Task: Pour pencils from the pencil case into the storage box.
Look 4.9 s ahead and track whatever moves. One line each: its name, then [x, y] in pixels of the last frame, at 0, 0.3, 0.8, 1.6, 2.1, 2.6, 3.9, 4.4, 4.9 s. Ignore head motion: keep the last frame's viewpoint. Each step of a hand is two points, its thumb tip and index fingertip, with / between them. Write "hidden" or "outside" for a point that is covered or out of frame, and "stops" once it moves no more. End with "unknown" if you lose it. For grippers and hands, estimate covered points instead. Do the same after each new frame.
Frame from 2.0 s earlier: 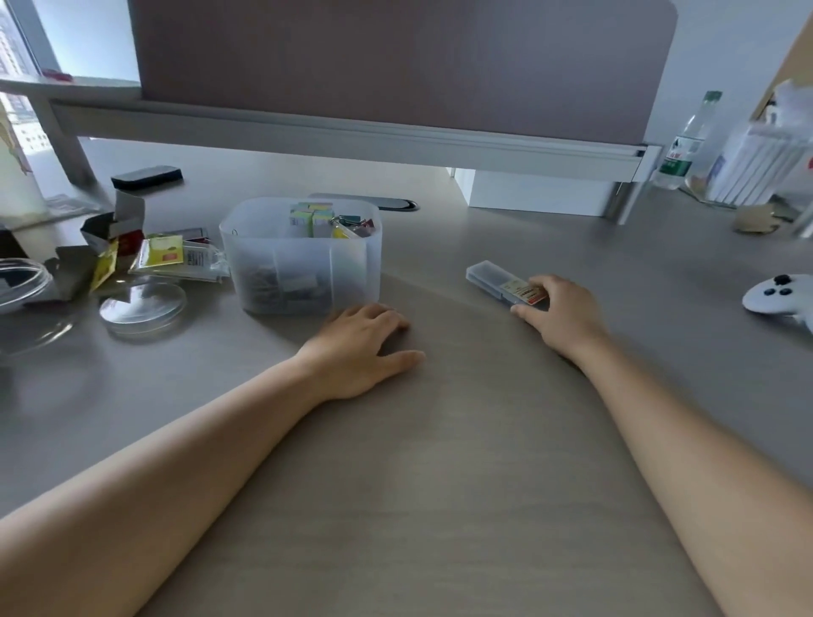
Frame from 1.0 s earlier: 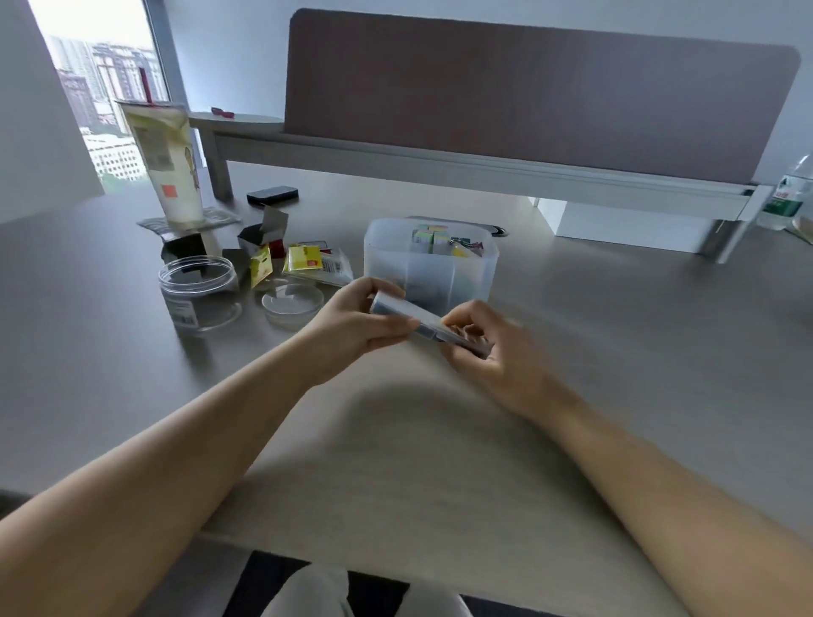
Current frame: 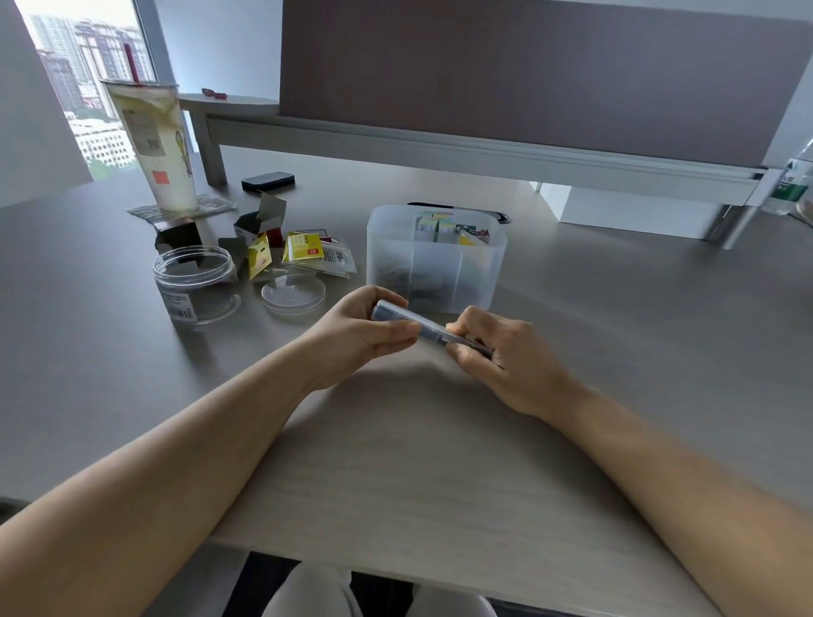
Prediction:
translucent plastic pencil case: [432, 329] [430, 328] [449, 331] [449, 324] [440, 316] [446, 312] [443, 318] stops
bundle of black pencils: hidden hidden [435, 339] [431, 334] [432, 330] [434, 332] [445, 329] [442, 328] [445, 317]
left hand: [413, 328]/[411, 306] [413, 331]/[414, 303] [415, 345]/[406, 271] [413, 343]/[413, 256] [409, 332]/[415, 258] [410, 338]/[411, 249] [403, 348]/[420, 262] [404, 352]/[419, 263] [400, 345]/[417, 258]
right hand: [450, 340]/[452, 338] [442, 342]/[446, 337] [471, 304]/[477, 308] [475, 304]/[489, 287] [447, 345]/[458, 323] [446, 348]/[448, 318] [452, 354]/[451, 341] [453, 357]/[467, 348] [453, 353]/[466, 344]

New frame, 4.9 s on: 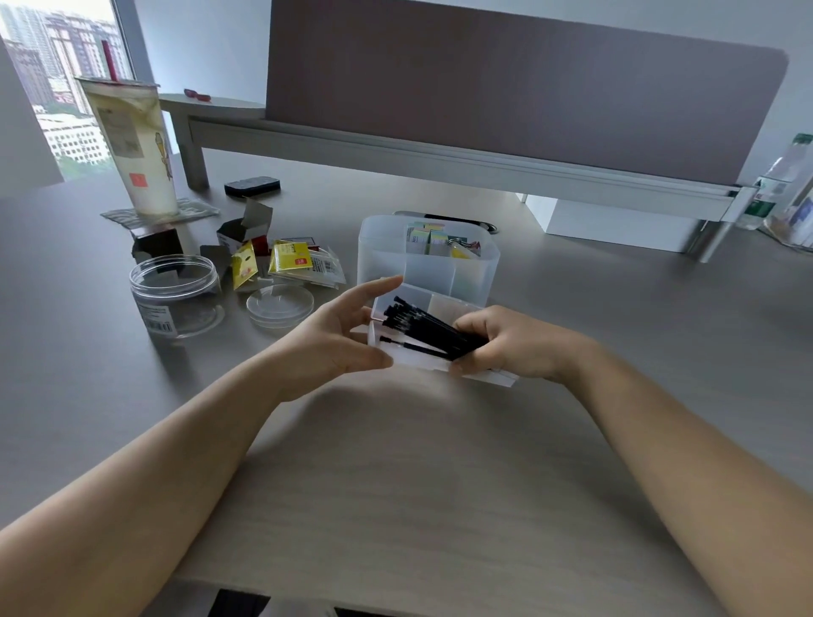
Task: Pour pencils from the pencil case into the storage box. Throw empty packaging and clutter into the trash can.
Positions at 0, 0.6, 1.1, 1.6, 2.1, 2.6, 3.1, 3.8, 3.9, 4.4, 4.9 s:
translucent plastic pencil case: [438, 337] [418, 342] [370, 289] [299, 221] [304, 216] [302, 217] [262, 255] [68, 307] [45, 318] [42, 304] [16, 308]
bundle of black pencils: [438, 332] [421, 307] [431, 179] [432, 137] [398, 182] [377, 221] stops
clear round plastic jar: [177, 296] [177, 296] [177, 296] [177, 296] [177, 296] [177, 296] [177, 296] [177, 296] [177, 296] [177, 296] [156, 304]
clear round jar lid: [280, 305] [280, 305] [280, 305] [280, 305] [280, 305] [280, 305] [280, 305] [266, 308] [262, 309] [172, 251] [147, 276]
left hand: [393, 361]/[411, 272] [378, 324]/[385, 279] [309, 281]/[312, 221] [204, 184]/[227, 154] [257, 197]/[246, 164] [247, 200]/[237, 162] [173, 251]/[142, 198] outside outside outside outside
right hand: [447, 369]/[462, 360] [416, 349]/[422, 343] [400, 193]/[407, 228] [399, 147]/[403, 171] [369, 214]/[387, 221] [365, 207]/[375, 174] [287, 250]/[297, 200] [236, 326]/[273, 292] [237, 322]/[271, 293] [134, 262]/[169, 226] [117, 311]/[139, 249]

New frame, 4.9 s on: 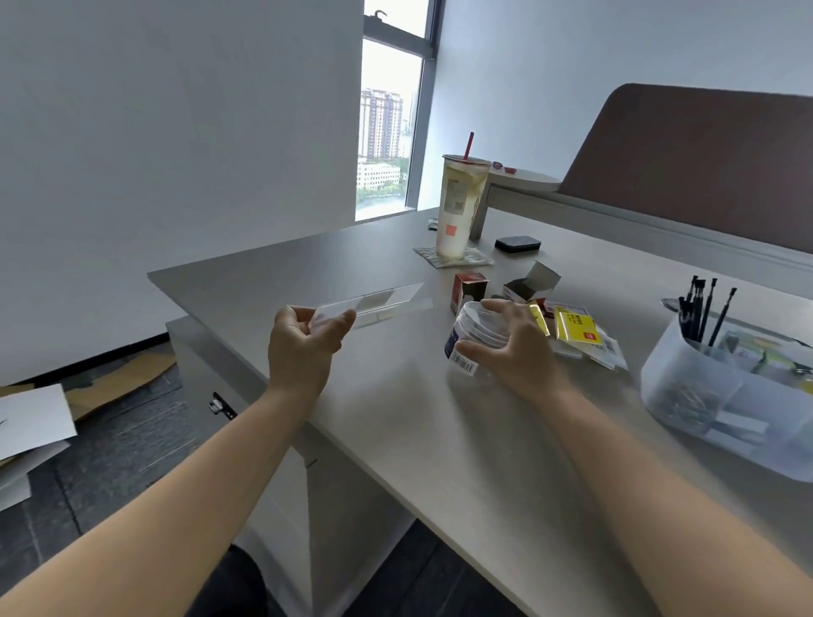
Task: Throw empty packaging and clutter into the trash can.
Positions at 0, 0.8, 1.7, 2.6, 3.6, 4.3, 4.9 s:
translucent plastic pencil case: [367, 308] [51, 509] outside stops
clear round plastic jar: [475, 341] [198, 535] outside stops
clear round jar lid: [485, 321] [152, 558] outside hidden hidden hidden hidden
yellow and clear plastic wrapper: [539, 319] [539, 319] [539, 319] [539, 319] [539, 319] [541, 316] [553, 331]
yellow and clear plastic wrapper: [586, 335] [586, 335] [586, 335] [586, 335] [571, 327] [580, 307] [581, 304]
left hand: [348, 304]/[323, 310] outside outside [103, 493]/[95, 434] [504, 350]/[493, 310] [531, 337]/[530, 306] [531, 324]/[507, 326]
right hand: [458, 340]/[478, 296] outside/[140, 515] outside/[184, 586] [202, 468]/[215, 411] [572, 349]/[573, 312] [596, 321]/[583, 304] [592, 318]/[582, 298]

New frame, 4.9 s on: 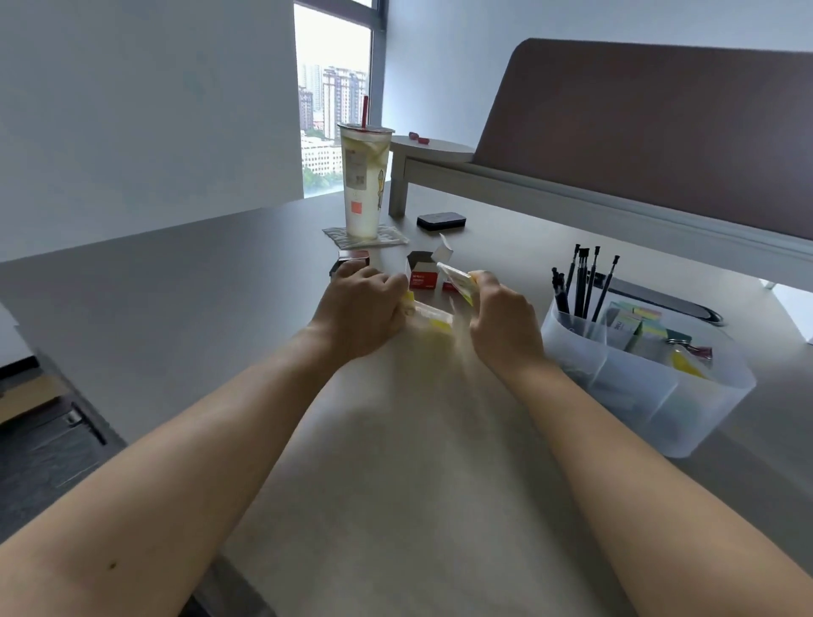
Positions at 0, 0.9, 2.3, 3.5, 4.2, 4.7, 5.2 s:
yellow and clear plastic wrapper: [424, 313] outside outside stops
yellow and clear plastic wrapper: [459, 281] [134, 397] outside stops
open red and black cardboard box: [351, 262] [351, 262] [351, 262] [351, 262] [376, 271] [360, 272] [177, 296]
open red cardboard box: [427, 268] [427, 268] [427, 268] [427, 268] [428, 268] [419, 269] [303, 299]
left hand: [404, 306]/[386, 309] outside outside [299, 356]/[284, 304] [395, 309]/[379, 253] [359, 295]/[347, 263] [174, 336]/[145, 288]
right hand: [472, 296]/[466, 274] [22, 444]/[22, 400] outside/[33, 616] [391, 349]/[403, 317] [415, 281]/[431, 251] [423, 270]/[426, 268] [306, 305]/[308, 302]

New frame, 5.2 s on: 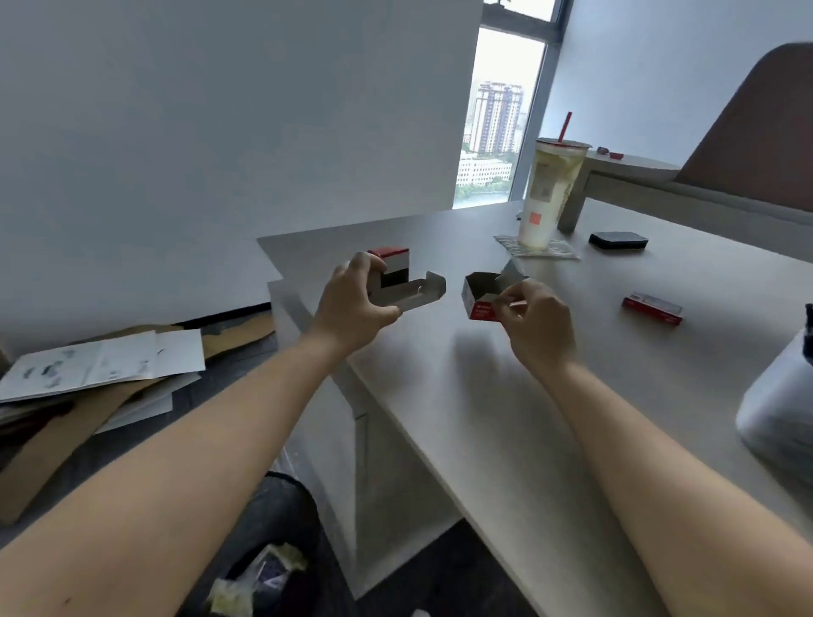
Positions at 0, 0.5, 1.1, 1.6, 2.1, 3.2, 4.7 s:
open red and black cardboard box: [396, 276] [121, 374] [235, 517] [232, 571] stops
open red cardboard box: [488, 295] [242, 365] [280, 513] [282, 596] [282, 596] hidden hidden
small flat red box: [652, 309] [652, 309] [652, 309] [652, 309] [652, 309] [652, 309] [244, 385]
left hand: [399, 306]/[384, 266] [115, 421]/[85, 377] [218, 527]/[206, 493] [198, 525]/[189, 511] [172, 397]/[168, 364] [631, 329]/[621, 284] [265, 388]/[238, 367]
right hand: [501, 300]/[500, 298] [226, 377]/[232, 367] [252, 507]/[253, 492] [248, 503]/[258, 488] [238, 381]/[241, 351] [675, 351]/[690, 330] [351, 377]/[369, 340]

